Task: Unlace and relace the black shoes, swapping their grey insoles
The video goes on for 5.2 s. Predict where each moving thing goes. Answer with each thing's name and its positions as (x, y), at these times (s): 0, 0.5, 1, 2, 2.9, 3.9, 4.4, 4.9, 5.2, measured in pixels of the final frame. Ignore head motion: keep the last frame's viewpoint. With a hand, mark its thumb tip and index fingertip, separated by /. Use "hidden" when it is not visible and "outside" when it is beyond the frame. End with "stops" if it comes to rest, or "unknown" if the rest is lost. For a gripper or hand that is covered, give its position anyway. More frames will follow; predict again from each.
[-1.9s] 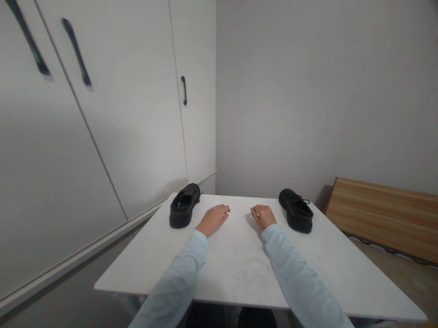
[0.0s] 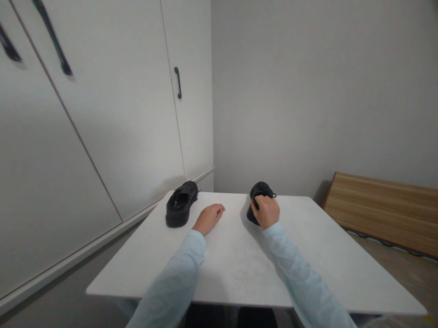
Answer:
black leather shoe: (260, 202) (237, 218) (238, 227) stops
black shoelace: (267, 191) (241, 206) (238, 211) (239, 210) (249, 213) (239, 209) (243, 209) (240, 212) (240, 212)
left hand: (221, 212)/(225, 212) (225, 207)/(228, 202) (235, 219)/(236, 205) (233, 220)/(236, 207) (234, 219)/(236, 207) (240, 217)/(237, 212) (241, 217)/(238, 211) (238, 216)/(238, 213) (236, 215)/(237, 214)
right hand: (253, 200)/(255, 204) (228, 222)/(230, 227) (241, 209)/(242, 219) (241, 214)/(243, 215) (260, 195)/(262, 197) (240, 210)/(238, 210) (247, 208)/(248, 197) (242, 217)/(242, 214) (243, 217)/(241, 213)

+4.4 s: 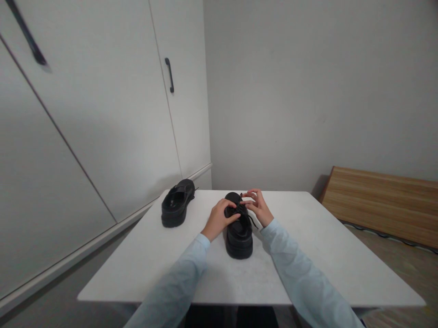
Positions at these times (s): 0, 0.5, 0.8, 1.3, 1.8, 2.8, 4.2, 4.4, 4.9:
left hand: (239, 215)/(236, 209) (237, 214)/(236, 210) (234, 213)/(235, 211) (234, 212)/(234, 211) (234, 212)/(236, 211) (230, 205)/(228, 209) (216, 198)/(219, 196) (224, 204)/(228, 200) (232, 212)/(234, 207)
right hand: (245, 205)/(247, 194) (240, 214)/(240, 212) (242, 214)/(240, 211) (241, 211)/(239, 211) (241, 211)/(239, 210) (249, 197)/(250, 199) (251, 197)/(253, 198) (243, 205)/(244, 207) (240, 208)/(242, 208)

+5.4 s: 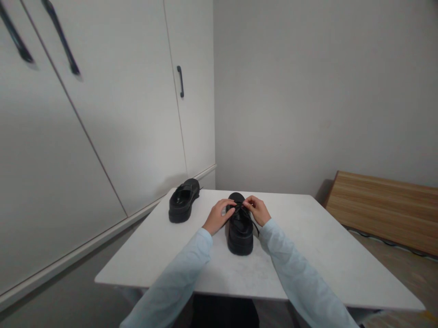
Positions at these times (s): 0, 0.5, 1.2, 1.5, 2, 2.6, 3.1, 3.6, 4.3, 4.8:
black shoelace: (242, 208) (246, 202) (251, 197) (244, 207) (236, 209) (236, 209) (236, 209) (236, 208) (233, 206) (225, 193)
left hand: (234, 209)/(237, 205) (234, 210)/(237, 206) (231, 208)/(235, 206) (233, 209)/(235, 206) (237, 208)/(236, 205) (237, 206)/(236, 206) (237, 208)/(235, 207) (237, 206)/(236, 208) (236, 205)/(231, 201) (211, 189)/(212, 190)
right hand: (243, 203)/(245, 205) (256, 195)/(255, 193) (273, 188)/(274, 183) (268, 191)/(277, 181) (239, 216)/(239, 196) (240, 216)/(240, 196) stops

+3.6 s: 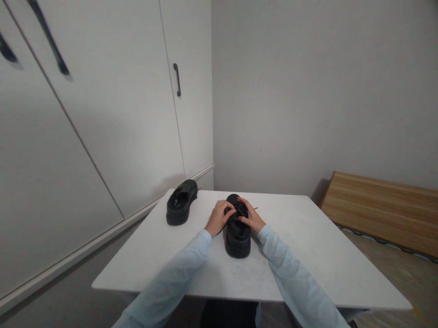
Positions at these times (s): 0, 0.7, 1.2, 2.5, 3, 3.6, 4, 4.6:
black shoelace: (233, 211) (230, 210) (223, 197) (237, 207) (238, 208) (241, 208) (242, 207) (245, 204)
left hand: (235, 210)/(234, 211) (234, 209)/(229, 204) (208, 193)/(210, 193) (229, 208)/(232, 211) (231, 210)/(231, 213) (235, 217)/(236, 207) stops
right hand: (238, 218)/(238, 199) (241, 218)/(238, 199) (240, 217)/(238, 199) (243, 206)/(242, 206) (242, 207)/(243, 209) (243, 205)/(244, 208) (243, 207)/(246, 203) (250, 202)/(252, 196)

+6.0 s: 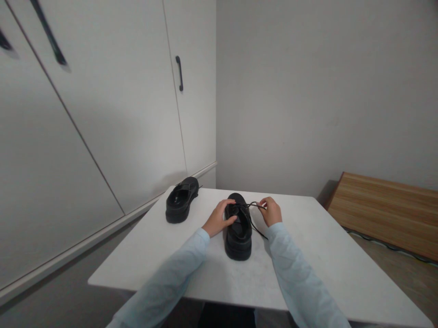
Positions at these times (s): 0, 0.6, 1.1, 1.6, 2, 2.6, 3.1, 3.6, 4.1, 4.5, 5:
black shoelace: (250, 207) (250, 208) (240, 207) (235, 208) (235, 207) (235, 207) (234, 207) (233, 205) (228, 203) (228, 203) (226, 206)
left hand: (235, 217)/(236, 203) (233, 210)/(235, 204) (231, 207)/(230, 205) (232, 208)/(231, 207) (231, 205)/(230, 207) (234, 207)/(230, 205) (232, 205)/(226, 205) (229, 208)/(230, 203) (223, 202)/(219, 198) (222, 199)/(218, 197) (226, 208)/(224, 202)
right hand: (257, 202)/(260, 206) (262, 212)/(261, 194) (246, 215)/(246, 198) (243, 220)/(244, 202) stops

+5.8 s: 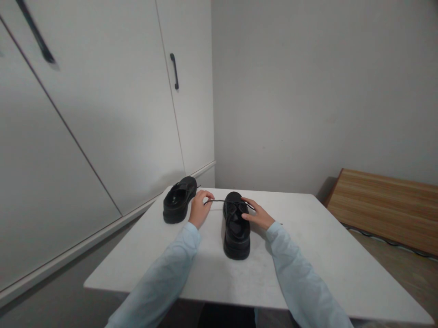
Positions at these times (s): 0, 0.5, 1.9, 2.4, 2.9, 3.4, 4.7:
black shoelace: (221, 200) (235, 207) (242, 205) (246, 204) (247, 206) (249, 208) (254, 202)
left hand: (209, 201)/(213, 200) (217, 200)/(222, 213) (233, 218)/(231, 197) stops
right hand: (242, 215)/(241, 199) (248, 205)/(246, 204) (245, 201)/(246, 203) (247, 201)/(249, 198) (248, 204)/(246, 204) (249, 207)/(250, 208) (265, 194)/(269, 197)

